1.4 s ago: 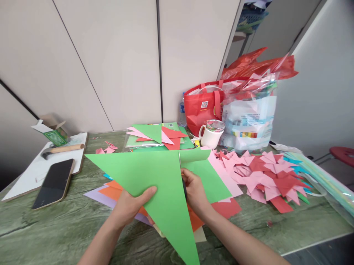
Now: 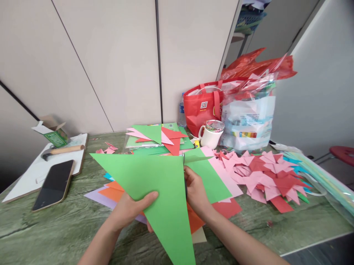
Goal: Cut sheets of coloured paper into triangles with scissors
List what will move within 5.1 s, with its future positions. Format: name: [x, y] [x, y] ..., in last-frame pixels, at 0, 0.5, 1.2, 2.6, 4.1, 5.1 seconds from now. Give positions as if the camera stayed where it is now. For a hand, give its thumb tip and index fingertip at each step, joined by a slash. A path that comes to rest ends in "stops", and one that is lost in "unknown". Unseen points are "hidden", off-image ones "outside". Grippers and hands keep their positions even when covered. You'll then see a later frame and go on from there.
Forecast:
green paper triangle: [157, 185] [157, 186] [157, 186] [133, 148] [144, 130] [144, 130]
green paper strip: [197, 156] [197, 156] [194, 159] [202, 173] stops
black-handled scissors: [185, 172] [185, 173] [184, 172] [180, 174] [204, 181] [180, 190]
orange paper sheet: hidden hidden hidden [157, 189] [162, 189] [147, 186]
left hand: [161, 194]/[158, 194] [161, 194]/[158, 194] [155, 191]/[154, 181] [138, 152]/[136, 152] [135, 181]/[149, 181] unknown
right hand: [174, 182]/[172, 169] [172, 182]/[172, 170] [174, 181]/[172, 173] [184, 177]/[178, 170] [205, 187]/[201, 181] [167, 192]/[166, 182]

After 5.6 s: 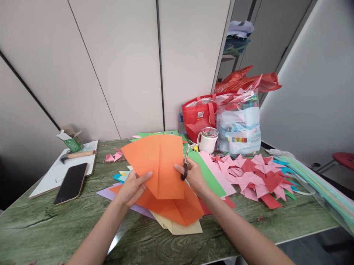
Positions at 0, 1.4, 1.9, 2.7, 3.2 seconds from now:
black-handled scissors: [185, 166] [172, 179] stops
orange paper sheet: [159, 163] [166, 147] stops
left hand: [152, 172]/[153, 160] [167, 153]/[163, 160] [169, 158]/[155, 168] [170, 159]/[157, 168] [171, 159]/[158, 169]
right hand: [175, 166]/[176, 161] [164, 184]/[162, 178] [164, 184]/[162, 178] [163, 186]/[163, 178] [163, 187]/[163, 178]

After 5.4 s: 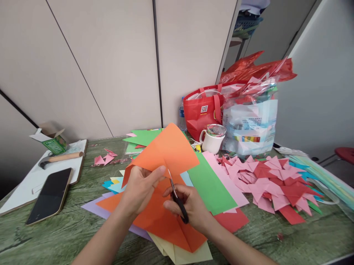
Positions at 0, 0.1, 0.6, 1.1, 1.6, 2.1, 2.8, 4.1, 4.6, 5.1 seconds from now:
orange paper sheet: [167, 153] [166, 152] [169, 153] [168, 153] [168, 153] [168, 154] [159, 148] [164, 154] stops
left hand: [167, 166]/[167, 165] [165, 165]/[166, 163] [171, 170]/[171, 165] [171, 170]/[170, 166] [171, 171]/[170, 167] [171, 171]/[170, 169] [162, 170]/[160, 158] [166, 175]/[162, 189] [166, 176]/[163, 187] [167, 175]/[164, 185]
right hand: [163, 207]/[165, 199] [163, 206]/[165, 200] [161, 212]/[163, 194] [162, 209]/[165, 196] [163, 207]/[165, 199] [163, 205]/[166, 201] [162, 213]/[165, 190] [164, 204]/[171, 199] stops

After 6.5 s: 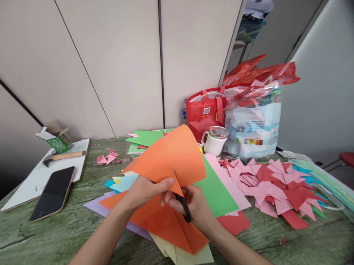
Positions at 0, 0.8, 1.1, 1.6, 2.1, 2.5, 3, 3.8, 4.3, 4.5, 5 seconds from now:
black-handled scissors: [181, 198] [181, 197] [181, 197] [178, 198] [178, 209] [178, 209] [186, 200] stops
orange paper sheet: [172, 158] [172, 158] [172, 158] [161, 149] [148, 145] [156, 149] [158, 153] [165, 155] stops
left hand: [174, 180]/[169, 196] [175, 179]/[168, 198] [174, 178]/[169, 190] [164, 170]/[164, 179] [150, 167]/[151, 178] [163, 177]/[161, 193] [171, 182]/[164, 203] [172, 182]/[167, 195] [172, 183]/[167, 197] stops
right hand: [169, 200]/[170, 200] [167, 200]/[171, 200] [168, 200]/[170, 199] [166, 206]/[170, 200] [169, 226]/[163, 186] [167, 216]/[164, 181] [167, 207]/[170, 196] [168, 205]/[170, 195] [168, 205]/[170, 194] [168, 205]/[170, 193] [169, 203]/[172, 196]

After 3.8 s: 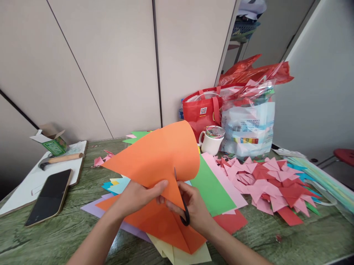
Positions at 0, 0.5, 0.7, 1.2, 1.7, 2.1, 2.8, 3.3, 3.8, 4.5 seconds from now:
black-handled scissors: [182, 200] [183, 200] [183, 200] [184, 201] [184, 200] [186, 211] [183, 196] stops
left hand: [169, 183]/[163, 196] [168, 184]/[163, 198] [168, 184]/[163, 199] [168, 184]/[163, 200] [168, 184]/[164, 199] [163, 178]/[162, 186] [164, 180]/[166, 189] [163, 179]/[163, 184] [164, 180]/[162, 185] [166, 181]/[163, 190]
right hand: [164, 207]/[167, 196] [164, 206]/[166, 195] [164, 207]/[166, 194] [165, 204]/[169, 197] [166, 202]/[172, 198] [165, 206]/[172, 199] [164, 204]/[170, 189] [165, 204]/[172, 193] stops

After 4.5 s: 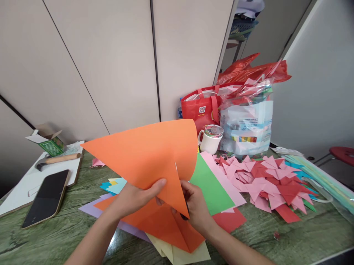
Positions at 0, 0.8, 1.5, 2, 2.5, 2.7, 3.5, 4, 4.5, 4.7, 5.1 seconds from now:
black-handled scissors: [184, 196] [182, 171] [181, 169] [181, 169] [180, 168] [181, 170] [182, 169] [182, 168] [182, 168] [184, 168] [186, 168]
orange paper sheet: [154, 155] [164, 161] [164, 161] [156, 159] [151, 157] [151, 158] [157, 160] [157, 160] [156, 160] [158, 161] [162, 163]
left hand: [164, 180]/[162, 189] [171, 184]/[166, 198] [171, 185]/[165, 198] [159, 181]/[159, 170] [157, 174]/[155, 170] [159, 176]/[161, 175] [161, 178]/[164, 173] [161, 177]/[162, 178] [160, 178]/[163, 176] [162, 180]/[165, 175] [166, 183]/[168, 178]
right hand: [165, 200]/[169, 195] [169, 197]/[171, 187] [168, 195]/[172, 189] [166, 198]/[170, 185] [166, 197]/[169, 185] [167, 194]/[170, 184] [169, 193]/[174, 186] [169, 192]/[172, 185] [169, 192]/[172, 187] [170, 191]/[172, 183] [171, 188]/[174, 180]

